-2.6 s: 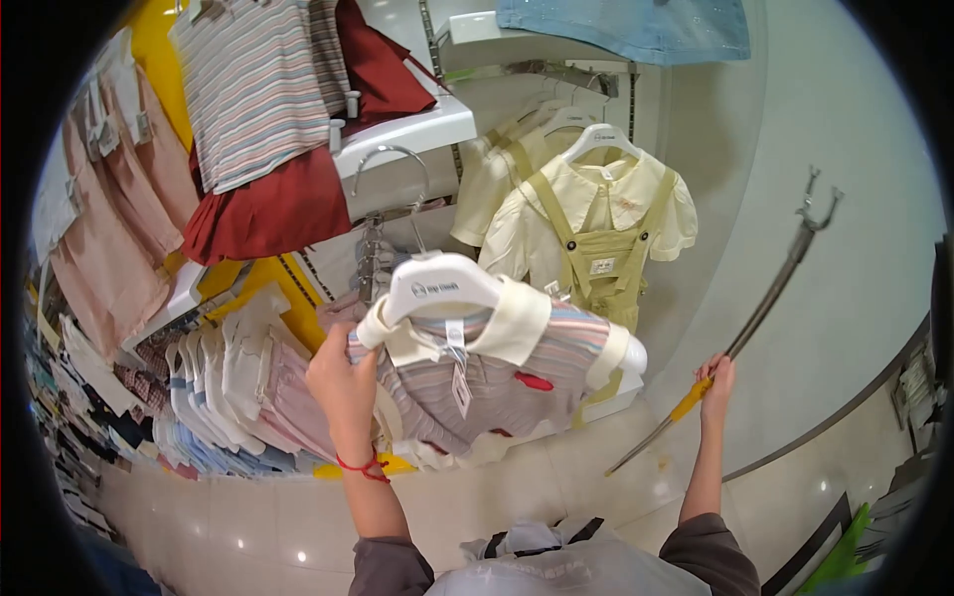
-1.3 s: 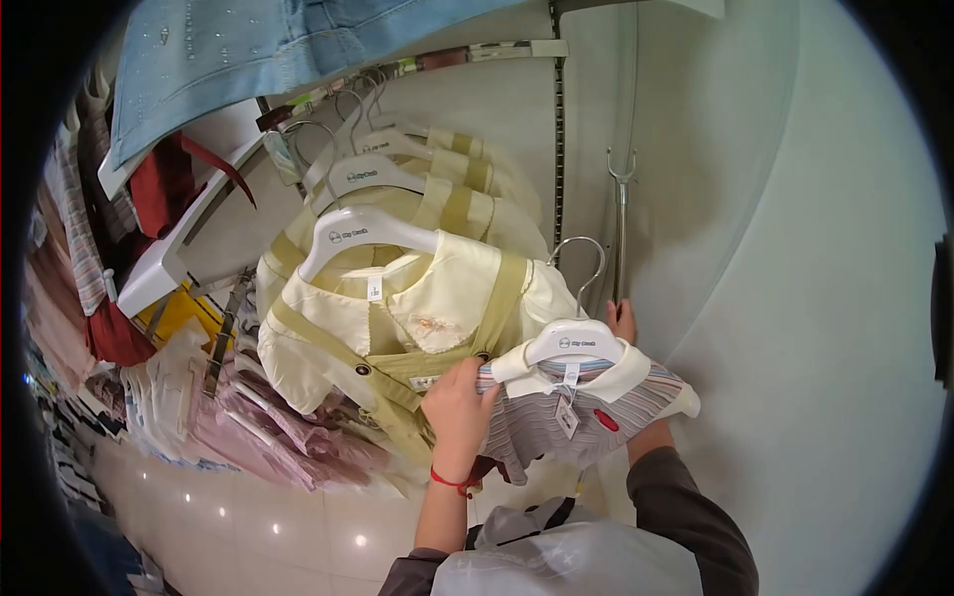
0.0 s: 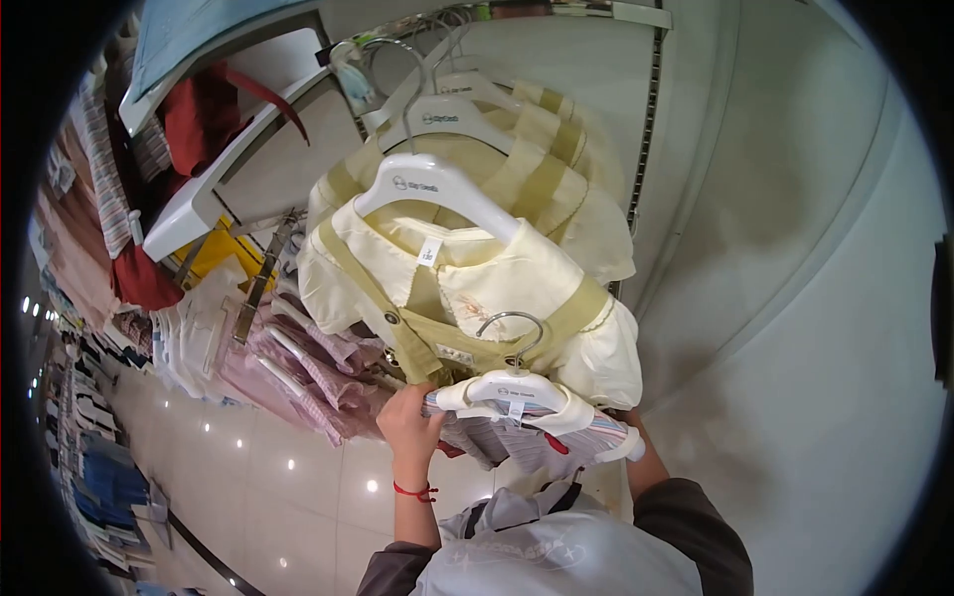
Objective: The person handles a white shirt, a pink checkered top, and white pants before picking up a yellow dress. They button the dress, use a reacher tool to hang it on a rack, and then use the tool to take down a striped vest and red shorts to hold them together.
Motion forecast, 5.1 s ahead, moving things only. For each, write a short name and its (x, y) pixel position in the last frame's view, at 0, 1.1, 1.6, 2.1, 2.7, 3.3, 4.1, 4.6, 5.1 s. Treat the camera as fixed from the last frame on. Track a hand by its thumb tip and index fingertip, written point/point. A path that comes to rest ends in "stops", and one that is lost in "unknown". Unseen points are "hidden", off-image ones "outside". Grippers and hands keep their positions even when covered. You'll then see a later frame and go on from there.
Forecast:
striped vest on white hanger: (529, 429) (433, 480) (529, 459) (561, 387) (540, 383) (523, 385) (431, 439) (400, 387) (432, 363)
red shorts on clip hanger: hidden (511, 478) hidden hidden hidden hidden (518, 493) (346, 545) (417, 502)
metal reacher pole with yellow grip: hidden (588, 440) (660, 391) (655, 286) (652, 283) (656, 258) (606, 269) hidden hidden
left hand: (440, 406)/(430, 392) (367, 455)/(354, 447) (466, 425)/(453, 413) (482, 377)/(472, 363) (457, 378)/(443, 367) (442, 389)/(427, 378) (364, 398)/(343, 384) (336, 268)/(306, 247) (360, 260)/(331, 245)
right hand: (604, 360)/(603, 360) (581, 438)/(587, 432) (647, 400)/(656, 399) (633, 338)/(643, 331) (641, 313)/(650, 307) (639, 288)/(651, 275) (446, 399)/(472, 357) (399, 242)/(463, 183) (437, 228)/(477, 183)

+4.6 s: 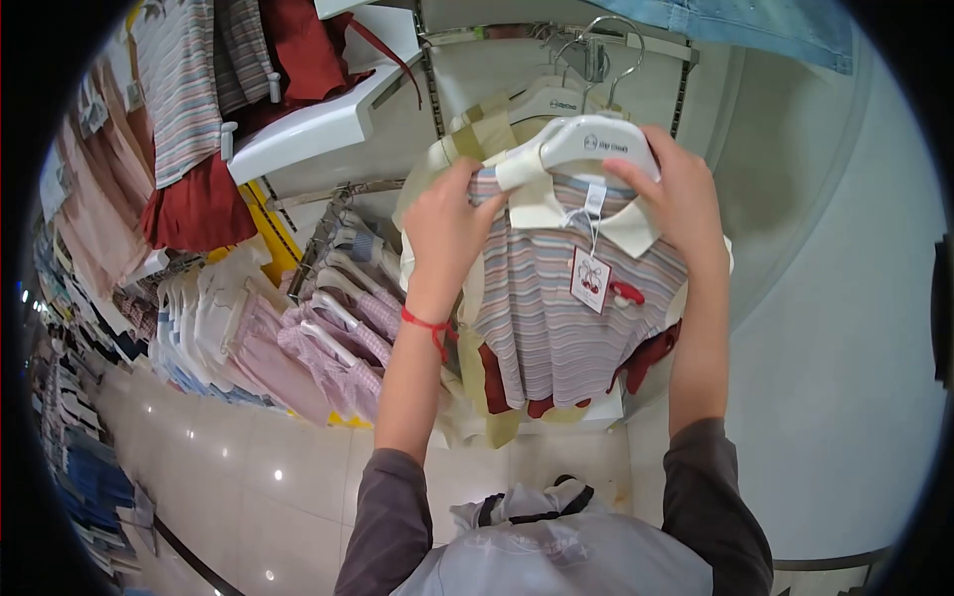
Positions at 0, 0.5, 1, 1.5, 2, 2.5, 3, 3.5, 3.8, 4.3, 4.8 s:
striped vest on white hanger: (566, 283) (566, 280) (560, 277) (565, 293) (562, 318) (563, 314) (551, 333) (543, 383) (559, 370) (571, 351) (569, 341)
red shorts on clip hanger: (596, 380) (613, 358) (524, 418) stops
left hand: (508, 190)/(478, 171) (509, 195)/(477, 182) (489, 294)/(467, 259) (466, 325)/(456, 309) (449, 365)/(451, 359) (495, 435)/(503, 428) (421, 423)/(428, 424) (416, 469)/(407, 444) (547, 530)/(551, 501) (559, 501)/(565, 484) (553, 488)/(553, 481)
right hand: (610, 162)/(634, 141) (595, 171)/(613, 150) (622, 321)/(634, 283) (650, 323)/(649, 312) (657, 375)/(653, 369) (563, 456)/(563, 453) (634, 466)/(630, 464) (642, 530)/(645, 494) (579, 529)/(579, 511) (567, 503)/(583, 484) (589, 490)/(589, 483)

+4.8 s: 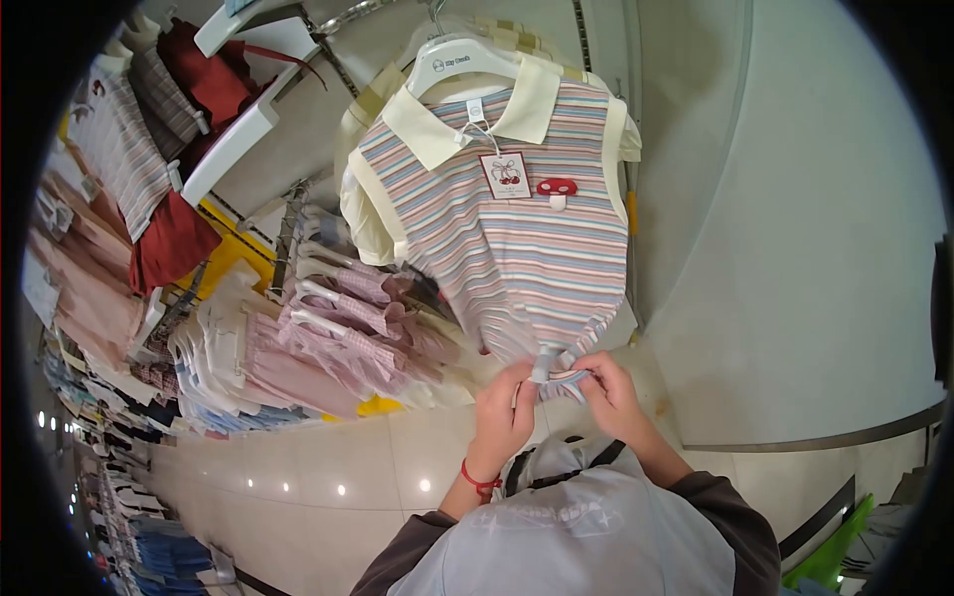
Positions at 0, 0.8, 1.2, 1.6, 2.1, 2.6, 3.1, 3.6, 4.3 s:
striped vest on white hanger: (507, 231) (522, 229) (523, 251) (544, 230) (657, 203) (540, 225) (487, 200) (501, 195) (530, 197)
red shorts on clip hanger: (485, 318) (485, 318) (485, 318) (485, 318) (500, 276) (465, 305) (447, 293) (453, 284) (421, 257)
left hand: (530, 380)/(529, 374) (413, 341)/(409, 321) (595, 402)/(583, 377) (692, 406)/(700, 391) (433, 258)/(441, 244) (405, 263)/(410, 252) (379, 213)/(357, 201) (421, 191)/(392, 166) (401, 180)/(383, 154)
right hand: (577, 380)/(574, 371) (703, 329)/(717, 336) (677, 302)/(689, 290) (663, 333)/(671, 299) (829, 204)/(807, 173) (705, 259)/(682, 243) (605, 210)/(596, 183) (460, 73)/(477, 50) (571, 107)/(606, 70)

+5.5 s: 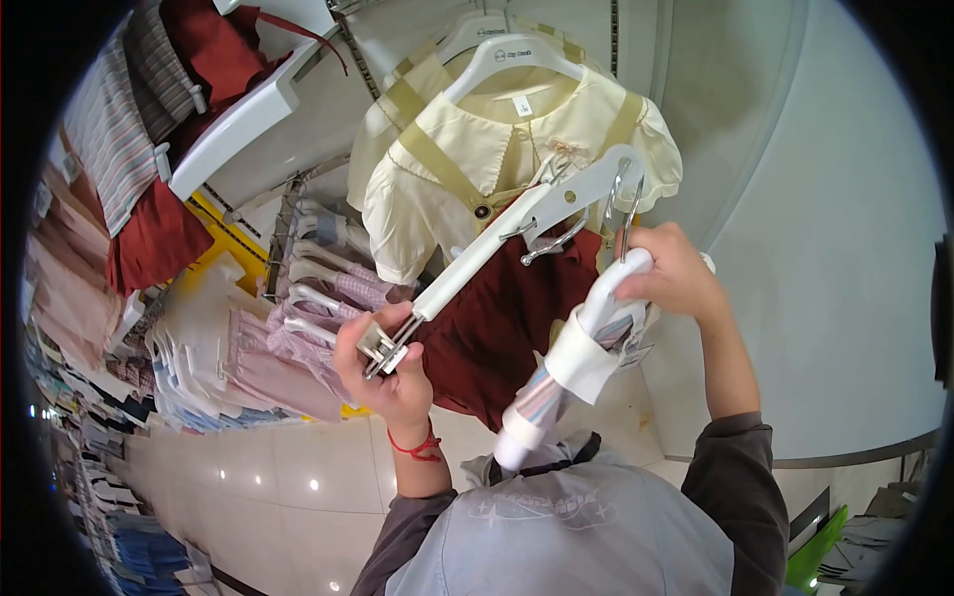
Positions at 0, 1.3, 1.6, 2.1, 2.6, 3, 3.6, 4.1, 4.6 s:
striped vest on white hanger: (581, 358) (588, 364) (593, 389) (569, 418) (553, 430) (548, 444) (539, 447) (528, 443) (526, 433)
red shorts on clip hanger: (492, 328) (488, 397) (503, 424) (533, 421) (524, 406) (512, 433) (476, 465) (493, 440) (516, 393)
left hand: (415, 350)/(356, 308) (451, 418)/(415, 389) (465, 450)/(454, 396) (490, 450)/(491, 412) (477, 417)/(470, 408) (504, 446)/(536, 408) (511, 464)/(544, 423) (521, 395)/(531, 403) (487, 361)/(488, 381)
right hand: (608, 297)/(622, 268) (580, 345)/(610, 309) (587, 382)/(620, 339) (571, 416)/(597, 370) (543, 438)/(572, 393) (545, 446)/(567, 402) (535, 446)/(552, 406) (523, 437)/(541, 402) (530, 413)/(557, 391)

